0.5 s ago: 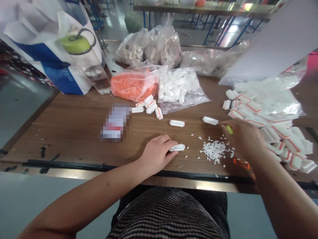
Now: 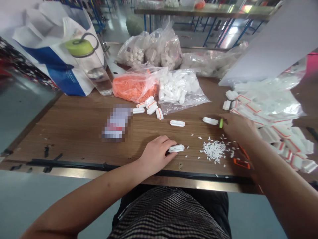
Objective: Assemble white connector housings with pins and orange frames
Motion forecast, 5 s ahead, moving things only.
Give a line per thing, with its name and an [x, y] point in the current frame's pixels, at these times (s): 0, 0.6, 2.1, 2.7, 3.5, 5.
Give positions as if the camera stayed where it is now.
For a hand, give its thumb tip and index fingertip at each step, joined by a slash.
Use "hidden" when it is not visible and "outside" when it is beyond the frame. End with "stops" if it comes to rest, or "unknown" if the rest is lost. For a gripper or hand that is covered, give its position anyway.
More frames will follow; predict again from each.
white connector housing: [176, 149] [174, 139] [185, 132] [185, 133] [185, 133] [182, 130]
orange plastic frame: hidden [249, 148] [192, 131] [190, 132] [189, 132] [184, 128]
left hand: [175, 152]/[176, 146] [176, 143]/[175, 141] [190, 140]/[187, 132] [192, 140]/[187, 132] [192, 141]/[188, 134] [186, 135]/[185, 123]

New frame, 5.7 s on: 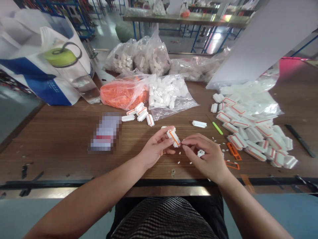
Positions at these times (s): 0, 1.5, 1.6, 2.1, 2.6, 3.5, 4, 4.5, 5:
white connector housing: [173, 138] [177, 144] [177, 144] [177, 147] [176, 151] [176, 148] [175, 144] stops
orange plastic frame: [174, 137] [177, 144] [177, 144] [177, 147] [176, 151] [176, 148] [175, 144] stops
left hand: [174, 140]/[175, 129] [180, 151]/[181, 132] [180, 153]/[181, 133] [179, 150]/[184, 136] [178, 143]/[183, 140] [176, 146]/[180, 137] [175, 151]/[178, 133] stops
right hand: [184, 147]/[180, 147] [180, 145]/[179, 145] [180, 145]/[178, 145] [180, 142]/[177, 142] [179, 145]/[178, 147] [178, 148]/[175, 140] [178, 150]/[173, 138] [178, 144]/[177, 144] [178, 143]/[178, 143]

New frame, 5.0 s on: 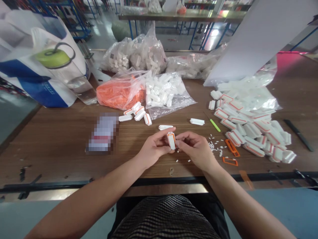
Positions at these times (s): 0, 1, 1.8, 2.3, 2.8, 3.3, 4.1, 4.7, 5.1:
white connector housing: [171, 141] [174, 140] [207, 125] [150, 120] [131, 122] stops
orange plastic frame: [171, 141] [174, 140] [207, 125] [150, 120] [131, 122] stops
white connector housing: [197, 121] [197, 121] [197, 121] [197, 121] [191, 128] [185, 135] [167, 164] [162, 155] [163, 153]
left hand: [174, 150]/[176, 130] [174, 145]/[176, 128] [172, 135]/[172, 132] [179, 155]/[179, 157] [178, 152]/[178, 155] [177, 147]/[173, 130] [157, 164]/[168, 157] [162, 158]/[163, 152] [163, 156]/[163, 150]
right hand: [176, 142]/[175, 141] [178, 140]/[177, 140] [206, 128]/[203, 122] [151, 124]/[148, 120] [186, 117]/[184, 117] [191, 137]/[185, 133] [177, 164]/[173, 163] [203, 151]/[196, 150] [236, 159]/[233, 160]

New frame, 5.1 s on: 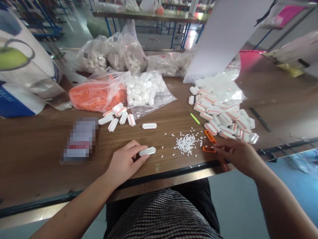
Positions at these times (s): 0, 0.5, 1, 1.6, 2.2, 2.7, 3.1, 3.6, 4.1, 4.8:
orange plastic frame: [209, 149] [221, 144] hidden hidden hidden hidden [218, 151] stops
left hand: [147, 155]/[148, 150] [147, 156]/[148, 150] [147, 156]/[148, 151] [148, 158]/[149, 153] [148, 157]/[149, 152] [145, 159]/[146, 155] stops
right hand: [214, 147]/[212, 149] [224, 150]/[224, 151] [214, 149]/[215, 152] [215, 149]/[212, 152] [215, 149]/[214, 150] [194, 150]/[194, 152] [148, 154]/[149, 157] [148, 156]/[148, 159] [151, 156]/[149, 157] [168, 133]/[174, 139]

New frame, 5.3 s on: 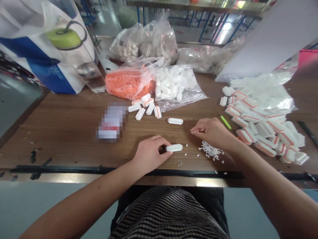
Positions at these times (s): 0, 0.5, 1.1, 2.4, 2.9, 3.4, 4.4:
right hand: [194, 131]/[192, 135] [171, 147]/[172, 151] [171, 148]/[171, 152] [200, 134]/[199, 137] [199, 133]/[198, 136] [174, 147]/[175, 151] [190, 141]/[189, 145]

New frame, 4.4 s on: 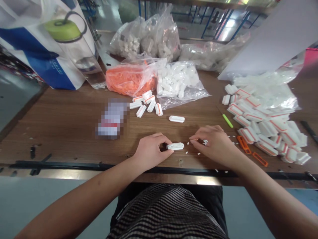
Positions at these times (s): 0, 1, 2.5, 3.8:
right hand: [191, 139]/[190, 143] [191, 143]/[193, 149] [188, 144]/[186, 148] [179, 145]/[180, 150]

